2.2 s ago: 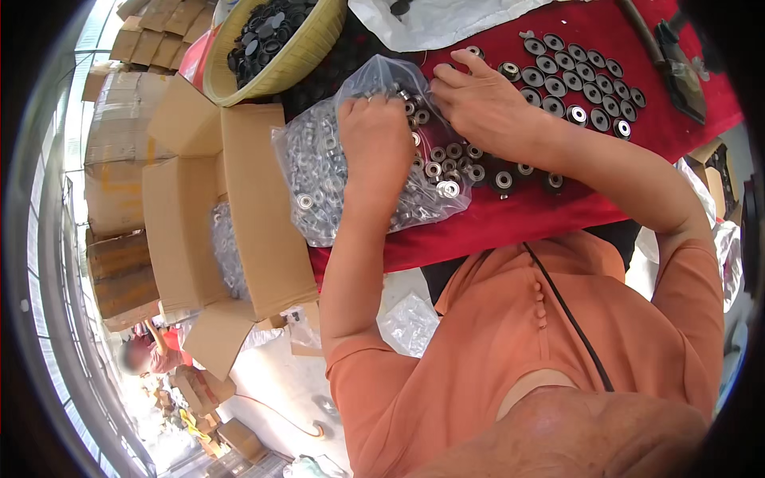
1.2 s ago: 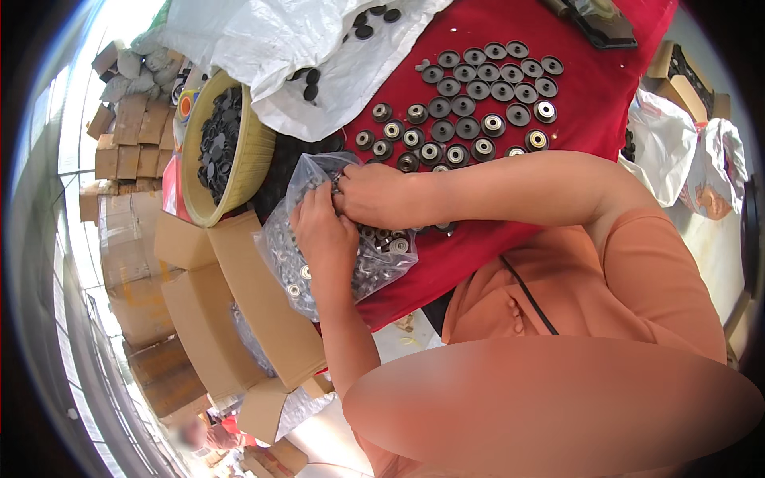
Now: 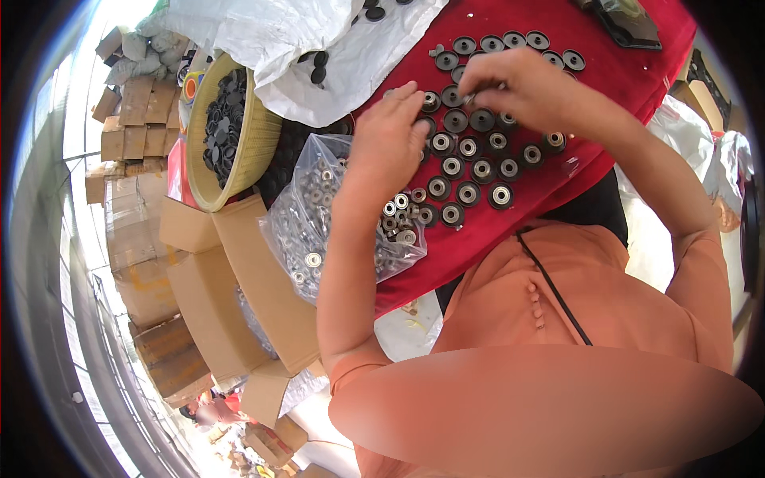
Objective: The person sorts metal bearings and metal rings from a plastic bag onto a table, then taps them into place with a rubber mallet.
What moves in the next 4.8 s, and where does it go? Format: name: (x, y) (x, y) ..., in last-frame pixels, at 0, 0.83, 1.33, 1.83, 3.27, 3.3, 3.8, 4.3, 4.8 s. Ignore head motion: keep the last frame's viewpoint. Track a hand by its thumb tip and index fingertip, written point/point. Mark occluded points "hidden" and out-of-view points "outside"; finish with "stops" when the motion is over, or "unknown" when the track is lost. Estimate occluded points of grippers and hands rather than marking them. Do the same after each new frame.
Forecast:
silver metal bearing: (467, 98) (461, 111) (462, 117) stops
silver metal bearing: hidden hidden hidden hidden (421, 173) (424, 172) (472, 132) (555, 83) (548, 88)
left hand: (419, 121)/(416, 94) (453, 148)/(426, 107) (407, 207)/(387, 178) (405, 219)/(396, 202) (423, 178)/(412, 175) (426, 177)/(415, 174) (468, 131)/(453, 128) (431, 178)/(421, 170) (413, 209)/(403, 199)
right hand: (479, 101)/(466, 93) (464, 106)/(455, 96) (463, 106)/(460, 102) (465, 118)/(463, 113) (501, 124)/(497, 123) (502, 126)/(499, 124) (486, 135)/(474, 122) (563, 82)/(560, 74) (568, 100)/(558, 93)

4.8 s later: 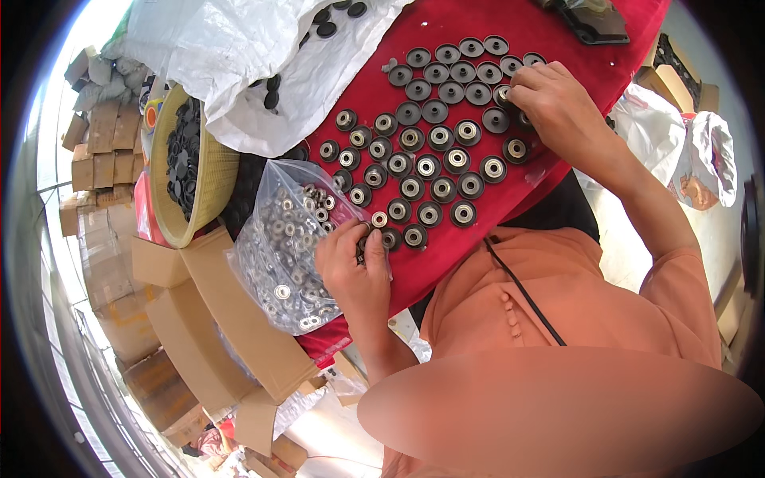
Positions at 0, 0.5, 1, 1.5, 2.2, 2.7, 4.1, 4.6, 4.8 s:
left hand: (374, 234)/(363, 225) (356, 249)/(353, 245) (365, 248)/(365, 246) (361, 262)/(353, 245) (357, 243)/(337, 227) (361, 252)/(352, 247) (476, 120)/(477, 110) (518, 179)/(499, 137) (518, 181)/(500, 135)
right hand: (527, 106)/(516, 99) (475, 134)/(464, 129) (460, 141)/(455, 139) (379, 249)/(375, 240) (351, 222)/(348, 218) (532, 84)/(524, 76) (533, 83)/(531, 73) (536, 107)/(532, 87) (535, 108)/(528, 88)

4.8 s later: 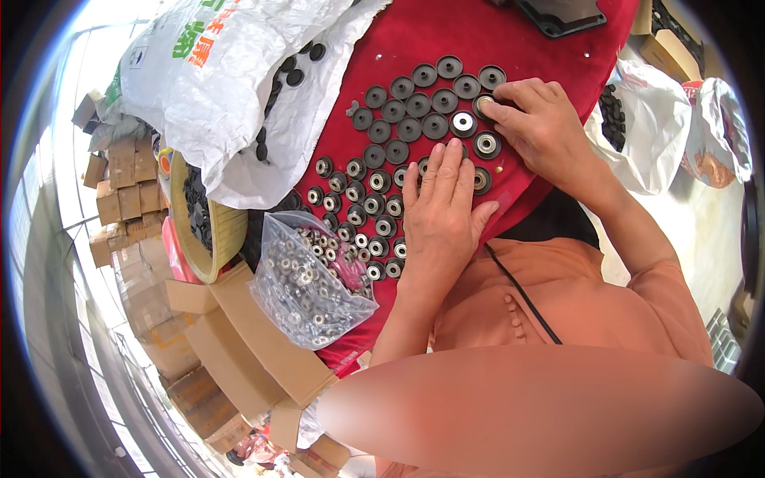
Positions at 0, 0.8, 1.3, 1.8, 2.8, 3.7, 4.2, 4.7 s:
silver metal bearing: hidden hidden hidden hidden (327, 286) (453, 96) stops
silver metal bearing: hidden hidden hidden hidden hidden (399, 140) (436, 120) (435, 123)
left hand: (491, 204)/(466, 162) (504, 184)/(467, 138) (348, 268)/(339, 256) (358, 259)/(340, 245) (341, 252)/(330, 245) (411, 141)/(398, 131) (442, 125)/(428, 113) (437, 129)/(419, 115)
right hand: (503, 124)/(489, 106) (519, 102)/(504, 84) (368, 257)/(360, 254) (414, 155)/(403, 152) (378, 265)/(376, 261) (477, 77)/(470, 68) (476, 80)/(479, 82) (485, 87)/(477, 84)

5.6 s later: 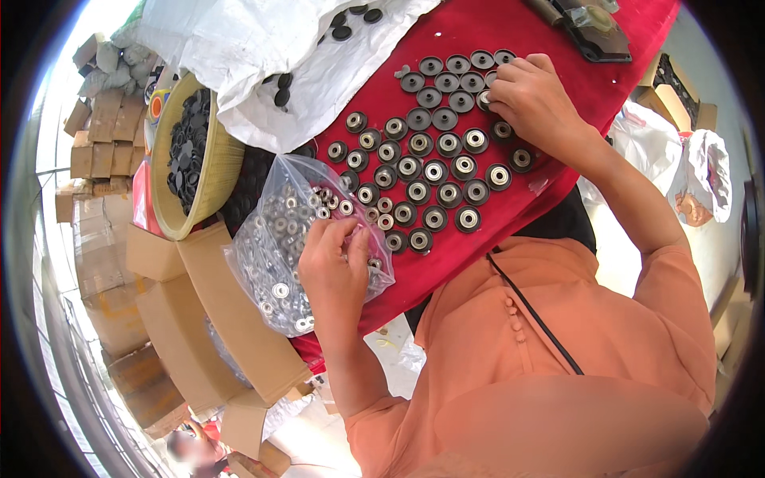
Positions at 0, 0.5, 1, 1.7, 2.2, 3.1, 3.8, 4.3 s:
left hand: (362, 233)/(355, 226) (365, 257)/(363, 252) (347, 236)/(339, 221) (354, 219)/(346, 204) (407, 156)/(396, 145) (355, 171)/(349, 154) (360, 234)/(351, 223) (367, 254)/(357, 245)
right hand: (495, 102)/(502, 102) (473, 123)/(469, 111) (380, 256)/(378, 252) (504, 65)/(499, 56) (499, 70)/(499, 65) (485, 109)/(478, 81) (401, 199)/(394, 196) (454, 86)/(447, 78)

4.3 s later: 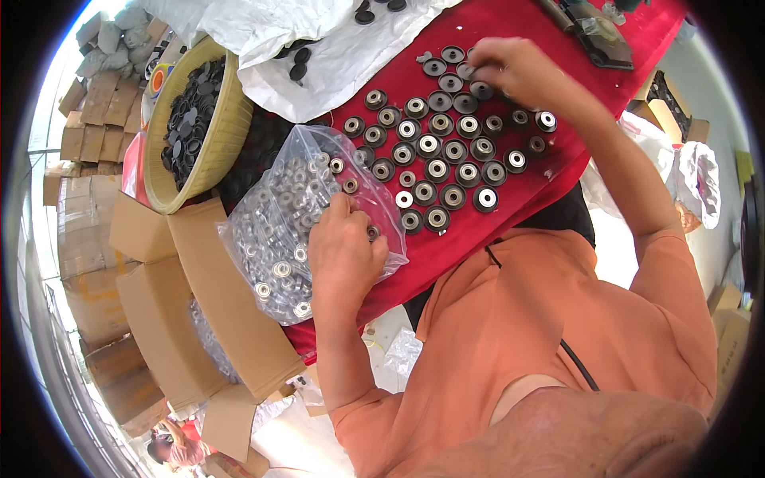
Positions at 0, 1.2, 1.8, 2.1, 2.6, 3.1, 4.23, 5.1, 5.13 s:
silver metal bearing: (372, 232) (446, 112) (463, 102) hidden hidden hidden hidden hidden hidden
silver metal bearing: hidden hidden hidden hidden (406, 200) (396, 189) (439, 96) stops
left hand: (376, 239)/(367, 229) (432, 119)/(429, 107) (372, 213)/(366, 205) (388, 211)/(381, 199) (405, 205)/(393, 195) (396, 194)/(386, 189) (407, 157)/(400, 145) (371, 207)/(366, 197) (370, 207)/(365, 197)
right hand: (473, 78)/(467, 70) (455, 110)/(448, 97) (482, 109)/(478, 108) (449, 143)/(447, 143) (413, 175)/(410, 171) (456, 92)/(447, 87) (448, 94)/(445, 84) (458, 108)/(444, 102) (457, 108)/(443, 102)

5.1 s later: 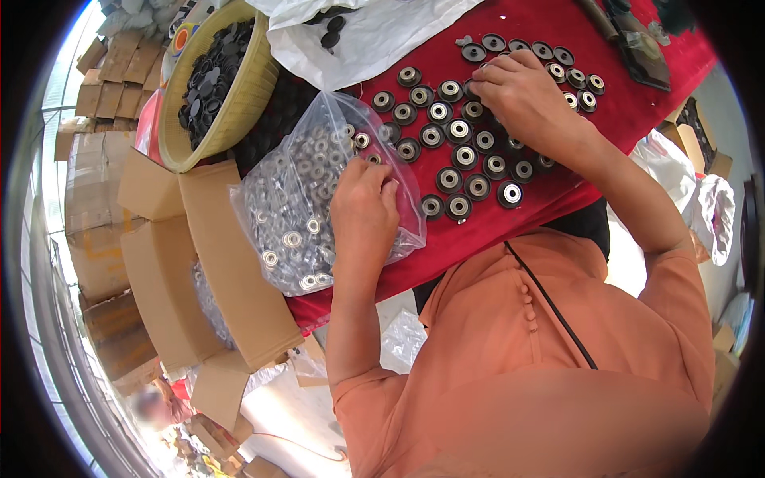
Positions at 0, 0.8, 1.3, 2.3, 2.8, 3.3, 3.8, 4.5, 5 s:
silver metal bearing: (473, 87) (539, 67) stops
silver metal bearing: hidden hidden hidden hidden (563, 40) (535, 50) (532, 52) (536, 54) (555, 57)
silver metal bearing: hidden hidden hidden hidden hidden (346, 142) (348, 142) (405, 96) (503, 63)
left hand: (390, 185)/(386, 174) (357, 185)/(346, 157) (342, 157)/(339, 152) (353, 157)/(345, 146) (347, 147)/(340, 141) (350, 150)/(344, 142) (349, 150)/(343, 143) (406, 101)/(400, 94) (501, 59)/(495, 61)
right hand: (492, 97)/(479, 88) (366, 161)/(363, 156) (367, 175)/(362, 163) (565, 61)/(561, 49) (564, 50)/(556, 34) (545, 58)/(542, 45) (549, 61)/(534, 52) (560, 71)/(540, 50) (587, 63)/(580, 48)

